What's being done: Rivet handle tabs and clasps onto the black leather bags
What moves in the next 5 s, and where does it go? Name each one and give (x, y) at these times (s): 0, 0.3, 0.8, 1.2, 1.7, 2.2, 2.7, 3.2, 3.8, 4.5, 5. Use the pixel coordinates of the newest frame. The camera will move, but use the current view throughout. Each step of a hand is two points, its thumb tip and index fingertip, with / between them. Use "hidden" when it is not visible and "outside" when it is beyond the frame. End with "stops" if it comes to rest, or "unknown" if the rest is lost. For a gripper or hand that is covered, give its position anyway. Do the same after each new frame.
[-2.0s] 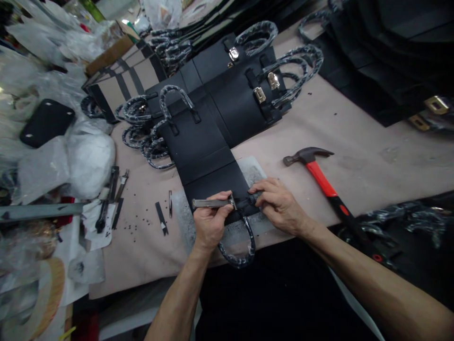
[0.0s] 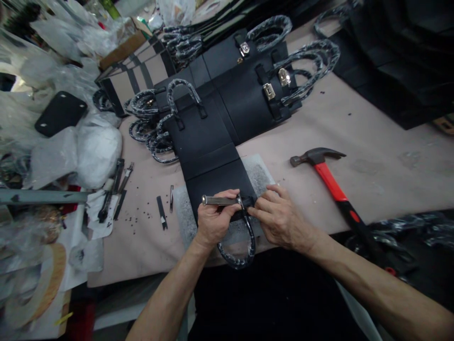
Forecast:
silver two-pronged punch: (221, 201) (227, 203) (228, 201) (235, 208) (234, 208) (232, 206) (235, 222) (236, 223) (234, 217) (240, 207) (235, 206)
left hand: (240, 203)/(237, 198) (243, 204)/(241, 199) (241, 203)/(240, 199) (244, 205)/(246, 203) (243, 205)/(245, 202) (244, 204)/(245, 201) (245, 212)/(250, 211) (244, 211)/(249, 209) (244, 208)/(248, 207) (247, 204)/(250, 201) (244, 204)/(247, 202)
right hand: (260, 215)/(250, 216) (260, 216)/(249, 215) (259, 216)/(250, 216) (259, 214)/(251, 216) (262, 213)/(251, 213) (265, 210)/(251, 207) (255, 194)/(247, 193) (245, 189)/(250, 190) (248, 187)/(251, 187) (251, 183)/(256, 186) (288, 188)/(286, 184)

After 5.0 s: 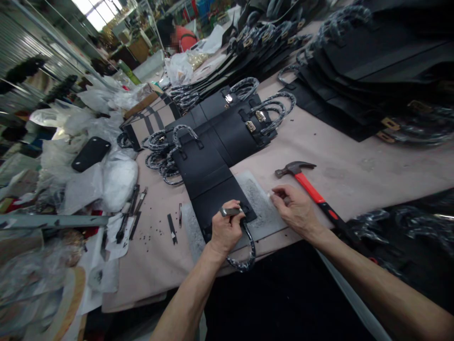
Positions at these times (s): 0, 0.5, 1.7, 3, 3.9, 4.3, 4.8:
red and black claw hammer: (316, 198) (317, 200) (287, 206) (301, 195) stops
silver two-pronged punch: (231, 211) (236, 206) (237, 207) (170, 206) (152, 251) stops
left hand: (240, 212)/(241, 209) (242, 212)/(244, 210) (242, 212)/(244, 213) (182, 206)/(183, 213) (212, 234)/(215, 234) (205, 239)/(214, 238) (201, 242)/(211, 233)
right hand: (274, 195)/(272, 193) (316, 207)/(319, 203) (291, 226)/(314, 231) (247, 218)/(238, 207) (241, 218)/(240, 221) (250, 215)/(247, 221) (244, 218)/(236, 219)

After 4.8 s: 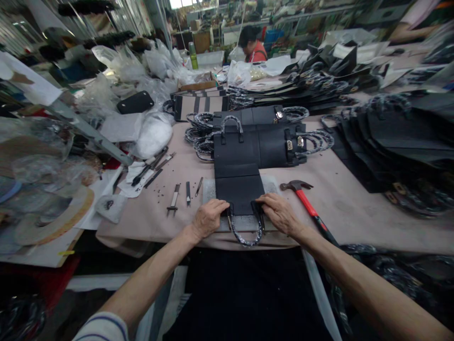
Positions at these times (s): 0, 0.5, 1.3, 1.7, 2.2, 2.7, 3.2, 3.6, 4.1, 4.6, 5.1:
flat dark notched punch: (188, 193) (188, 193) (195, 186) (214, 192) (222, 190) (229, 194) (230, 194) (231, 195) (231, 196) (236, 193) (235, 196)
left hand: (220, 210)/(230, 207) (184, 190)/(183, 193) (200, 186)/(195, 189) (219, 192)/(213, 190) (230, 192)/(223, 190) (234, 197)/(231, 194) (235, 198)/(233, 194) (236, 198)/(234, 194) (236, 198)/(235, 196) (239, 197)/(240, 194) (239, 199)/(239, 196)

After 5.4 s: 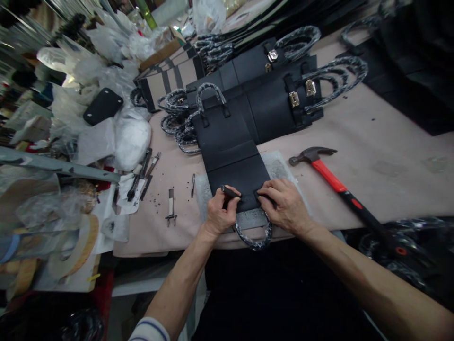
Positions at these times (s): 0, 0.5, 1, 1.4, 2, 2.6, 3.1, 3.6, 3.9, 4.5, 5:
red and black claw hammer: (337, 185) (338, 189) (333, 193) (323, 177) (315, 188) (307, 199) (275, 179) stops
flat dark notched punch: (231, 192) (229, 192) (230, 190) (234, 193) (235, 193) (235, 195) (238, 195) (235, 203) (241, 211) (227, 193) (230, 191)
left hand: (237, 199)/(236, 192) (236, 199)/(236, 194) (235, 198)/(236, 195) (237, 200)/(239, 195) (237, 200)/(239, 195) (237, 200)/(239, 197) (241, 199)/(242, 196) (240, 203)/(243, 201) (241, 206)/(245, 202) (237, 194)/(238, 192) (239, 193)/(240, 191)
right hand: (261, 197)/(257, 196) (325, 189)/(330, 182) (328, 199)/(333, 195) (307, 186)/(311, 195) unknown

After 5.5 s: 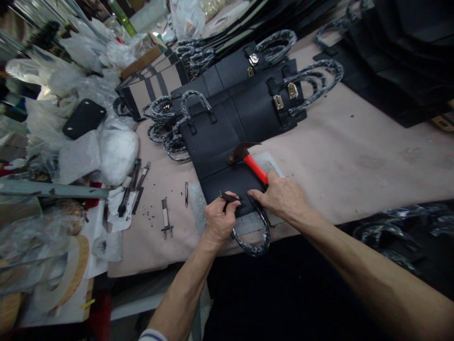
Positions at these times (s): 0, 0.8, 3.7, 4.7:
red and black claw hammer: (267, 182) (321, 188) (340, 194) (340, 194)
black leather bag panel with handles: (219, 164) (220, 167) (222, 176) (218, 170)
flat dark notched punch: (228, 198) (232, 200) (174, 205) (163, 215)
left hand: (235, 200)/(238, 198) (237, 201)/(240, 198) (163, 193)/(164, 189) (188, 190)/(188, 192)
right hand: (251, 190)/(267, 182) (308, 198)/(318, 207) (235, 209)/(233, 199) (249, 211)/(245, 202)

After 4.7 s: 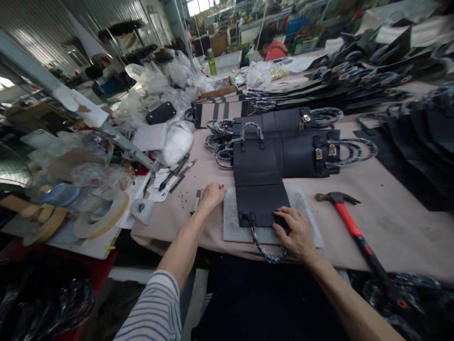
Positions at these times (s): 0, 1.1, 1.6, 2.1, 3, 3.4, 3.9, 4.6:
red and black claw hammer: (353, 228) (353, 228) (353, 228) (353, 228) (353, 228) (353, 228) (353, 228) (353, 216)
thin metal hole punch: hidden (221, 187) (266, 195) (268, 199) (267, 202) (267, 202) (270, 205) (268, 209)
left hand: (225, 189)/(222, 191) (218, 195)/(217, 193) (268, 201)/(259, 199) (267, 204)/(262, 204) (263, 207)/(265, 207) (265, 206)/(263, 206) (267, 210)/(269, 212) (266, 213)/(271, 215)
right hand: (276, 223)/(274, 215) (276, 222)/(274, 214) (278, 221)/(274, 213) (278, 221)/(275, 213) (280, 222)/(278, 217) (282, 224)/(279, 219) (332, 217)/(334, 210) (335, 222)/(337, 233)

